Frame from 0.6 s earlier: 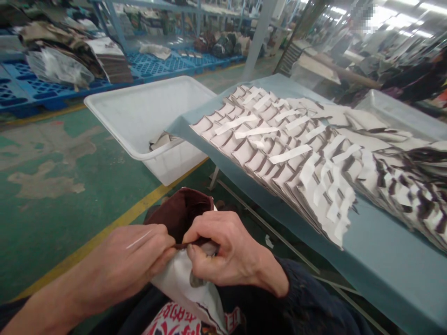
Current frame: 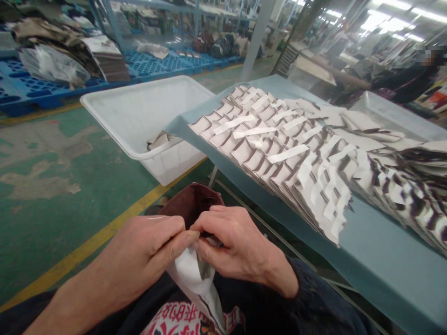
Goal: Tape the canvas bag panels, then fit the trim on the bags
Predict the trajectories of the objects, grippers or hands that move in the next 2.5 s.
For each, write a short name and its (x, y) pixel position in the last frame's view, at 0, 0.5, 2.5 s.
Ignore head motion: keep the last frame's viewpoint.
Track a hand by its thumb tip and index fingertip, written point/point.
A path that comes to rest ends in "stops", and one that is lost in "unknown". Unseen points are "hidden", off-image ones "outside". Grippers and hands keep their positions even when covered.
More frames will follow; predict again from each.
cream canvas bag with brown lining and white tape: (193, 259) (191, 262) (185, 248)
left hand: (191, 230)/(166, 256) (182, 238)/(151, 257) (145, 205)/(130, 225)
right hand: (187, 240)/(192, 246) (195, 244)/(207, 251) (199, 236)/(207, 227)

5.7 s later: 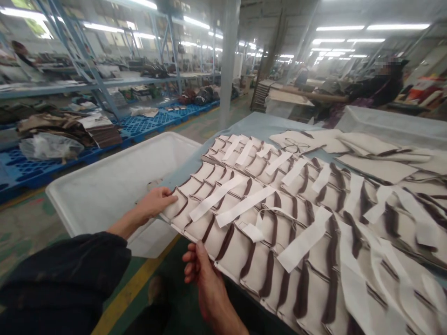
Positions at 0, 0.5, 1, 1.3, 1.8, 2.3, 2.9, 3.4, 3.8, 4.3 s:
cream canvas bag with brown lining and dark seam: (177, 203) (146, 263) hidden hidden hidden hidden hidden hidden hidden hidden

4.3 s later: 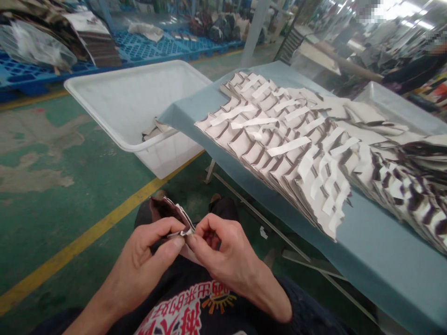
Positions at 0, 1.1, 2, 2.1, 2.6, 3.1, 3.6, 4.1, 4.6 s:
cream canvas bag with brown lining and dark seam: (178, 231) (173, 224) (179, 247) (179, 247) (175, 266) (175, 268) (165, 265) (166, 257) (160, 260)
left hand: (181, 236)/(187, 252) (166, 229)/(169, 249) (173, 235)/(169, 259) (174, 234)/(174, 257) (167, 248)/(158, 272) (162, 242)/(162, 258) (139, 236)/(143, 250) (143, 232)/(150, 246) unknown
right hand: (185, 236)/(198, 248) (164, 253)/(181, 257) (172, 237)/(182, 253) (172, 234)/(185, 253) (183, 238)/(177, 251) (177, 235)/(186, 242) (153, 248)/(137, 217) (154, 240)/(150, 229) (151, 246)/(161, 241)

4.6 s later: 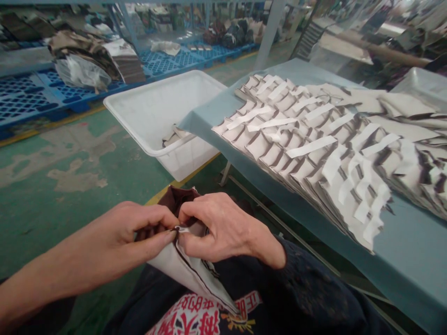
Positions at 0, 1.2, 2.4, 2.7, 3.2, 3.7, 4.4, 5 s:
cream canvas bag with brown lining and dark seam: (187, 253) (191, 245) (195, 251) (198, 251) (193, 243) (199, 244) (207, 245) (209, 252)
right hand: (180, 240)/(188, 236) (172, 238)/(186, 230) (187, 236)/(190, 234) (191, 234)/(197, 231) (209, 233)/(206, 238) (217, 233)/(209, 240) (215, 241)/(209, 248) (215, 246)/(207, 251)

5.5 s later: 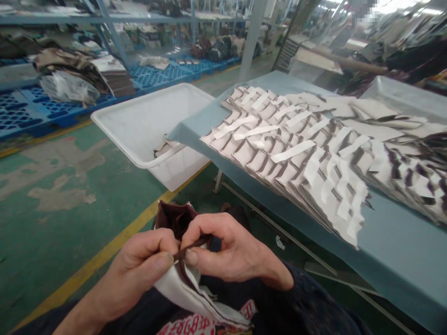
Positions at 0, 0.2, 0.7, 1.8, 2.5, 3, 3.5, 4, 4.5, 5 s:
cream canvas bag with brown lining and dark seam: (187, 268) (188, 264) (193, 268) (184, 237) (196, 263) (198, 266) (213, 265) (196, 242) (201, 271) (203, 276)
left hand: (170, 253)/(155, 275) (168, 249)/(159, 267) (178, 252)/(152, 272) (188, 239)/(174, 266) (200, 283)/(196, 315) unknown
right hand: (180, 263)/(188, 260) (183, 256)/(191, 258) (180, 251)/(186, 259) (177, 265)/(200, 260) (192, 275)/(188, 280) (227, 272)/(225, 277) (216, 233)/(212, 240) (201, 224)/(215, 218) (196, 255)/(223, 233) (190, 259)/(220, 238)

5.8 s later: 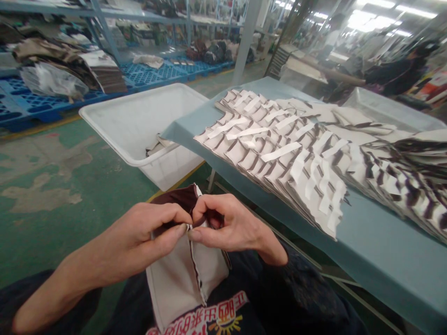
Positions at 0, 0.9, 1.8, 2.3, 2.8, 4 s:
cream canvas bag with brown lining and dark seam: (186, 253) (178, 254) (175, 261) (177, 259) (179, 258) (171, 255)
left hand: (181, 224)/(186, 239) (180, 232)/(176, 249) (175, 237)/(179, 249) (180, 234)/(184, 245) (175, 242)/(164, 257) (177, 228)/(175, 246)
right hand: (176, 244)/(199, 227) (181, 242)/(187, 235) (182, 241)/(182, 240) (189, 230)/(190, 238) (190, 245)/(194, 243) (184, 227)/(183, 228)

